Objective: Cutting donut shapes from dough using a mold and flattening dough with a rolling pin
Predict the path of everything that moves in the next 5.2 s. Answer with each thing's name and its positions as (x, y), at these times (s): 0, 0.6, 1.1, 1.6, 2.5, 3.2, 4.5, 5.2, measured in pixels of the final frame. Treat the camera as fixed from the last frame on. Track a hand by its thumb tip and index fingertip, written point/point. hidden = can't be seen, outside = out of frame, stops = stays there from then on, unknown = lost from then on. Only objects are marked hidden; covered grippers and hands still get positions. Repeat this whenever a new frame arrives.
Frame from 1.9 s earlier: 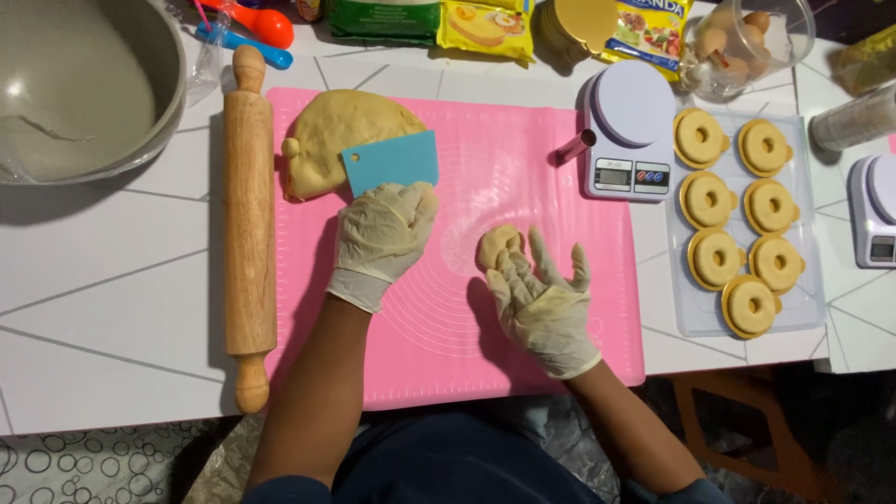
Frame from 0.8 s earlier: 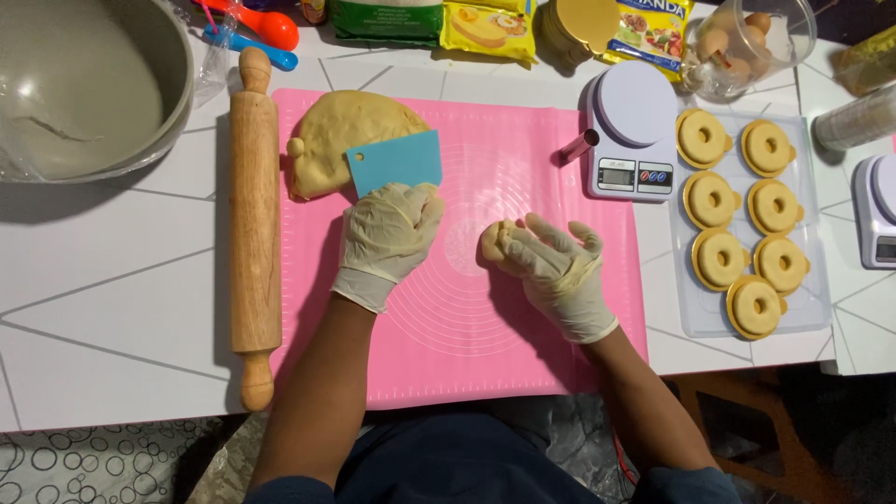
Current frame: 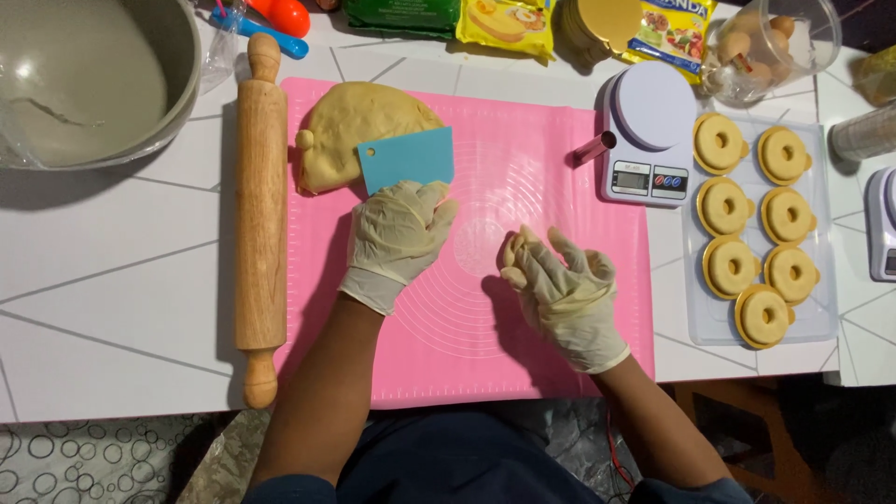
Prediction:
small piece of dough: (521, 255) (507, 246) (520, 257) (521, 258) (515, 251) (516, 245) (525, 266) (552, 230)
left hand: (458, 216)/(441, 196) (455, 213)/(438, 202) (459, 209)/(441, 203) (460, 213)/(444, 193) (458, 213)/(447, 194) (458, 215)/(448, 195) (462, 206)/(438, 214) (460, 212)/(443, 218)
right hand: (520, 268)/(518, 253) (526, 261)/(514, 255) (527, 282)/(517, 271) (536, 295)/(524, 292) (534, 270)/(524, 256) (505, 254)/(501, 251) (505, 272)/(514, 268) (569, 151)/(524, 205)

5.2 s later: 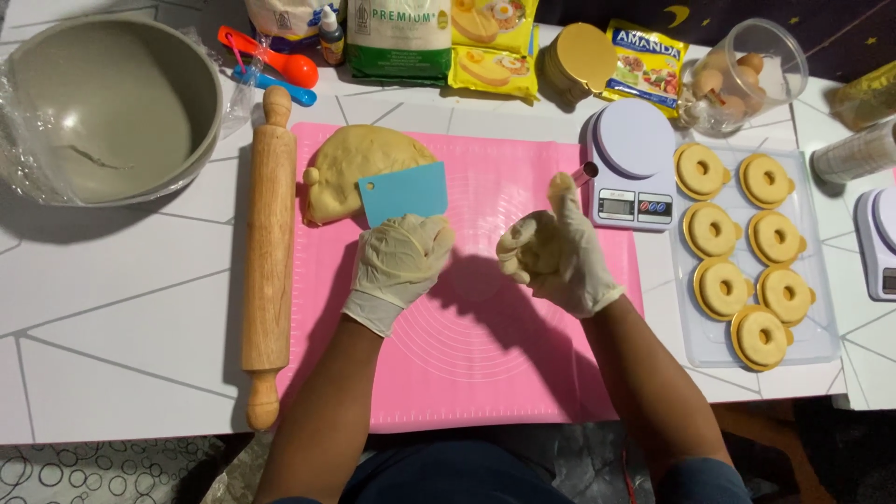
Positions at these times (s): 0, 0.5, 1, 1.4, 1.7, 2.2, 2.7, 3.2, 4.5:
small piece of dough: (539, 253) (511, 239) (521, 240) (514, 230) (531, 227) (514, 237) (544, 243) (542, 239) (539, 249)
right hand: (551, 180)/(512, 231) (506, 218)/(492, 205) (499, 232)/(501, 230) (501, 239)/(498, 210) (520, 230)/(522, 217) (508, 241)/(519, 234) (532, 237)/(548, 249) (538, 219)/(519, 214) (515, 247)/(537, 261)

